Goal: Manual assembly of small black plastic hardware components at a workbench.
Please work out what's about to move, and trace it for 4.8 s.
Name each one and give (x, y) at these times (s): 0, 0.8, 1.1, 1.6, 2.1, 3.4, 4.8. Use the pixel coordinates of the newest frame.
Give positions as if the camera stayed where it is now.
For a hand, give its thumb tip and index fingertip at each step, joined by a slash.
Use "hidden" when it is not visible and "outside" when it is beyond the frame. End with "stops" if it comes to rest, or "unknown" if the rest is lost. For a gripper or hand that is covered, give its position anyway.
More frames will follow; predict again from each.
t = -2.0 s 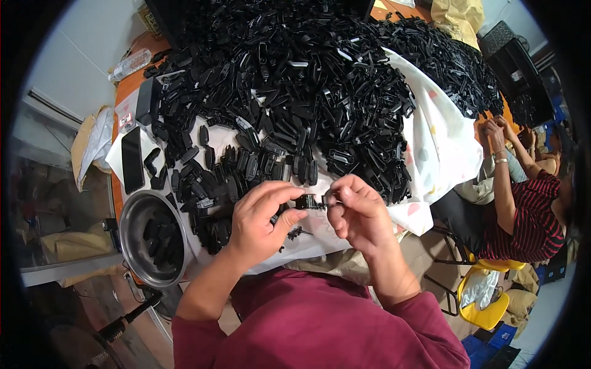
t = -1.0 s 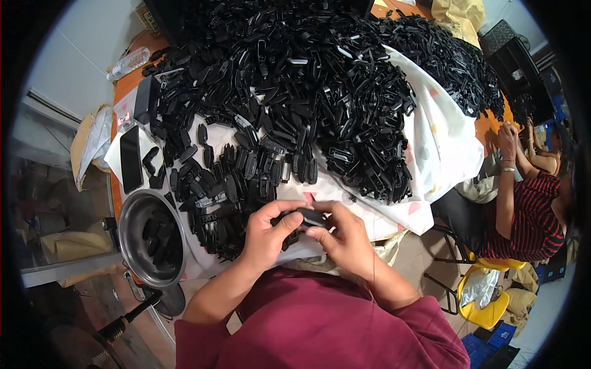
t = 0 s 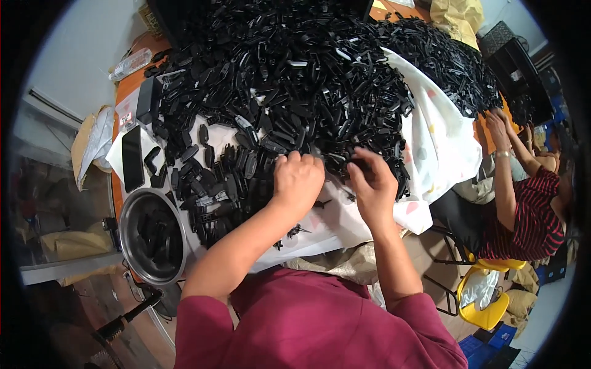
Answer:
black plastic clip body: hidden (301, 195) (305, 197) (303, 210) hidden hidden hidden
black plastic clip lever: (358, 166) (334, 191) (321, 198) (308, 214) hidden hidden hidden
black plastic clip body: hidden hidden hidden hidden hidden (300, 198) (310, 180)
left hand: (310, 173)/(309, 171) (306, 204)/(294, 196) (307, 212)/(302, 190) (295, 212)/(295, 192) (296, 165)/(286, 161) (305, 212)/(301, 189) (300, 186)/(299, 183)
right hand: (351, 165)/(356, 149) (341, 199)/(342, 175) (330, 207)/(323, 191) (305, 223)/(307, 202) (300, 193)/(304, 181) (325, 212)/(320, 192) (322, 183)/(328, 174)

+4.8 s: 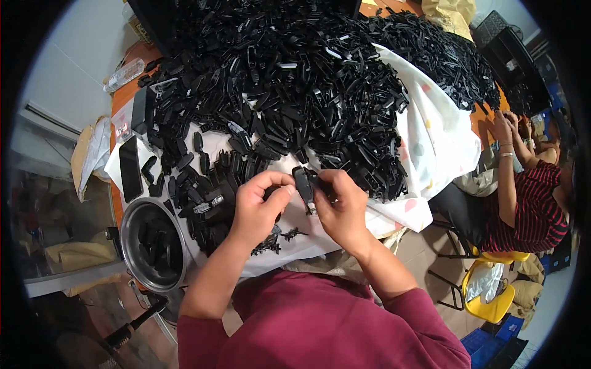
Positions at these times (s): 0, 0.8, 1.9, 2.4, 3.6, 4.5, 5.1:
black plastic clip body: (303, 184) (297, 188) (283, 221) (156, 233) hidden hidden hidden
black plastic clip lever: hidden (328, 185) (291, 225) (156, 235) hidden hidden hidden
black plastic clip body: hidden hidden hidden hidden (286, 184) (298, 195) hidden
black plastic clip lever: hidden hidden hidden hidden (301, 186) (307, 197) hidden
left hand: (292, 191)/(292, 188) (290, 194)/(289, 171) (278, 219)/(283, 203) (158, 228)/(149, 218) (291, 195)/(289, 173) (298, 202)/(297, 182) (231, 167)/(232, 163)
right hand: (315, 187)/(321, 177) (334, 196)/(329, 172) (294, 228)/(295, 210) (317, 177)/(327, 165) (305, 186)/(297, 174) (312, 210)/(312, 189) (281, 207)/(295, 195)

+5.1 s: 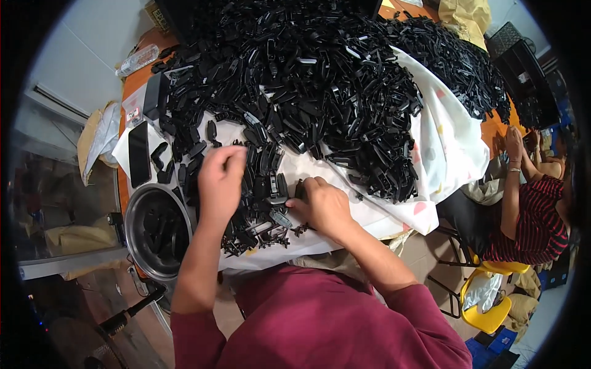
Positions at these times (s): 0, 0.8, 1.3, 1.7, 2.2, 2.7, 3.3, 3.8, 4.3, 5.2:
black plastic clip body: hidden (284, 182) (298, 187) (301, 197) (286, 194) hidden hidden hidden hidden hidden
black plastic clip lever: hidden (318, 178) (318, 188) (318, 201) (291, 198) hidden hidden hidden hidden hidden
black plastic clip body: hidden hidden hidden hidden hidden hidden (256, 172) (289, 188) (292, 196) (162, 229)
black plastic clip lever: hidden hidden hidden hidden hidden hidden hidden (323, 184) (310, 199) (162, 231)
left hand: (245, 157)/(246, 153) (303, 190)/(304, 165) (303, 200)/(296, 174) (302, 205)/(303, 184) (273, 189)/(284, 185) (269, 160)/(259, 157) (263, 182)/(257, 163) (294, 199)/(290, 179) (292, 202)/(291, 185) (162, 227)/(155, 218)
right hand: (292, 200)/(307, 190) (315, 188)/(321, 173) (328, 197)/(326, 175) (327, 216)/(317, 194) (295, 201)/(299, 190) (313, 186)/(317, 173) (294, 199)/(295, 193) (318, 195)/(316, 175) (326, 210)/(313, 190) (298, 220)/(293, 210)

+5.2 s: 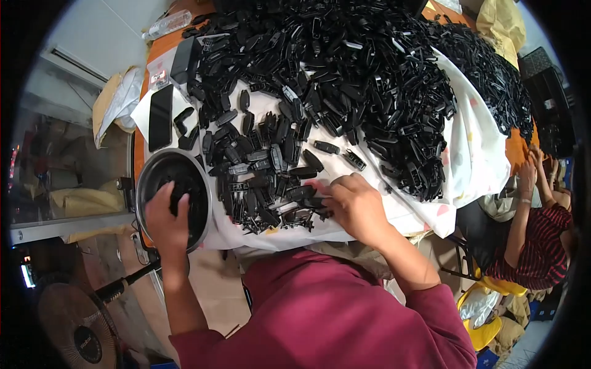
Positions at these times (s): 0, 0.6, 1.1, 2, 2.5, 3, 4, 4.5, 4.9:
black plastic clip body: hidden hidden (319, 175) (332, 163) (338, 179) (330, 181) (306, 171) hidden hidden
black plastic clip lever: hidden hidden (369, 179) (345, 158) (349, 182) (354, 182) (312, 176) hidden hidden
black plastic clip lever: hidden hidden hidden hidden hidden hidden hidden (372, 167) (369, 184)
left hand: (180, 194)/(174, 183) (305, 176)/(300, 168) (323, 185)/(321, 167) (329, 177)/(327, 156) (328, 180)/(332, 165) (326, 196)/(330, 170) (293, 160)/(303, 155) (314, 168)/(312, 158) (344, 193)/(348, 166)
right hand: (327, 204)/(323, 193) (350, 180)/(362, 164) (363, 182)/(367, 171) (346, 169)/(343, 164) (356, 175)/(347, 167) (369, 173)/(361, 163) (314, 192)/(323, 187) (369, 173)/(368, 163) (379, 181)/(365, 176)

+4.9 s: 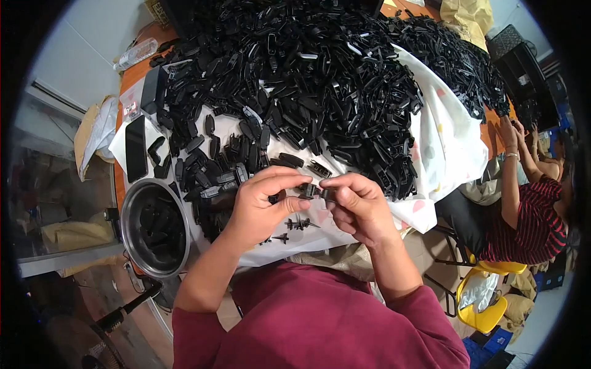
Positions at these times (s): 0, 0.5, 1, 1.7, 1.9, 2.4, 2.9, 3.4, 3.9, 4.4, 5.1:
black plastic clip body: (307, 191) (305, 196) (291, 217) (271, 189) (283, 187) (288, 196) hidden hidden hidden hidden hidden
black plastic clip lever: (329, 194) (318, 197) (298, 220) (277, 192) (287, 189) (294, 200) hidden hidden hidden hidden hidden
black plastic clip lever: hidden hidden hidden hidden hidden hidden hidden (309, 172) (318, 189) (308, 189) hidden
left hand: (308, 205)/(307, 179) (306, 210)/(305, 187) (270, 218)/(289, 206) (246, 180)/(265, 183) (272, 191)/(273, 177) (270, 191)/(283, 180) (272, 184)/(259, 184) (282, 172)/(289, 166) (302, 202)/(297, 175) (308, 203)/(301, 176) (273, 167)/(278, 162)
right hand: (339, 189)/(324, 186) (322, 192)/(325, 197) (295, 230)/(296, 208) (278, 201)/(279, 185) (285, 201)/(289, 179) (300, 214)/(302, 189) (320, 130)/(314, 122) (315, 175)/(312, 167) (330, 183)/(324, 177) (314, 189)/(311, 181) (341, 165)/(341, 158)

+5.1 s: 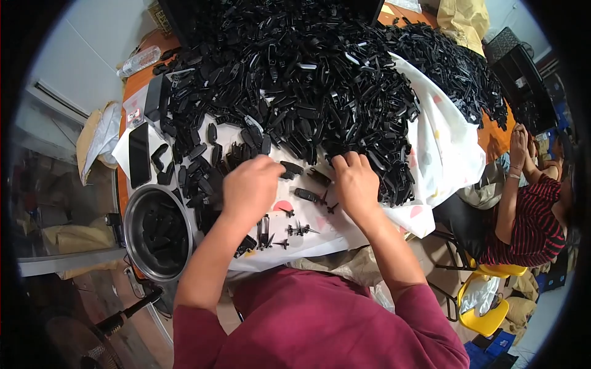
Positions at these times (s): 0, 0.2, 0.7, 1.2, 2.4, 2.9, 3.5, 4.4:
black plastic clip body: hidden hidden (272, 179) (284, 178) (305, 194) (165, 215) hidden hidden
black plastic clip lever: hidden hidden hidden (305, 167) (311, 198) (166, 218) hidden hidden
black plastic clip body: hidden hidden hidden hidden hidden hidden (265, 213) (289, 215)
black plastic clip lever: hidden hidden hidden hidden hidden hidden (288, 201) (301, 218)
left hand: (274, 175)/(278, 170) (280, 180)/(284, 177) (276, 187)/(268, 170) (287, 187)/(282, 171) (292, 199)/(294, 183) (178, 214)/(168, 205) (263, 223)/(256, 212) (289, 225)/(286, 207)
right hand: (340, 173)/(340, 166) (340, 172)/(340, 167) (327, 141)/(322, 135) (307, 162)/(309, 138) (304, 212)/(306, 190) (326, 195)/(327, 181) (285, 209)/(294, 201) (316, 230)/(304, 210)

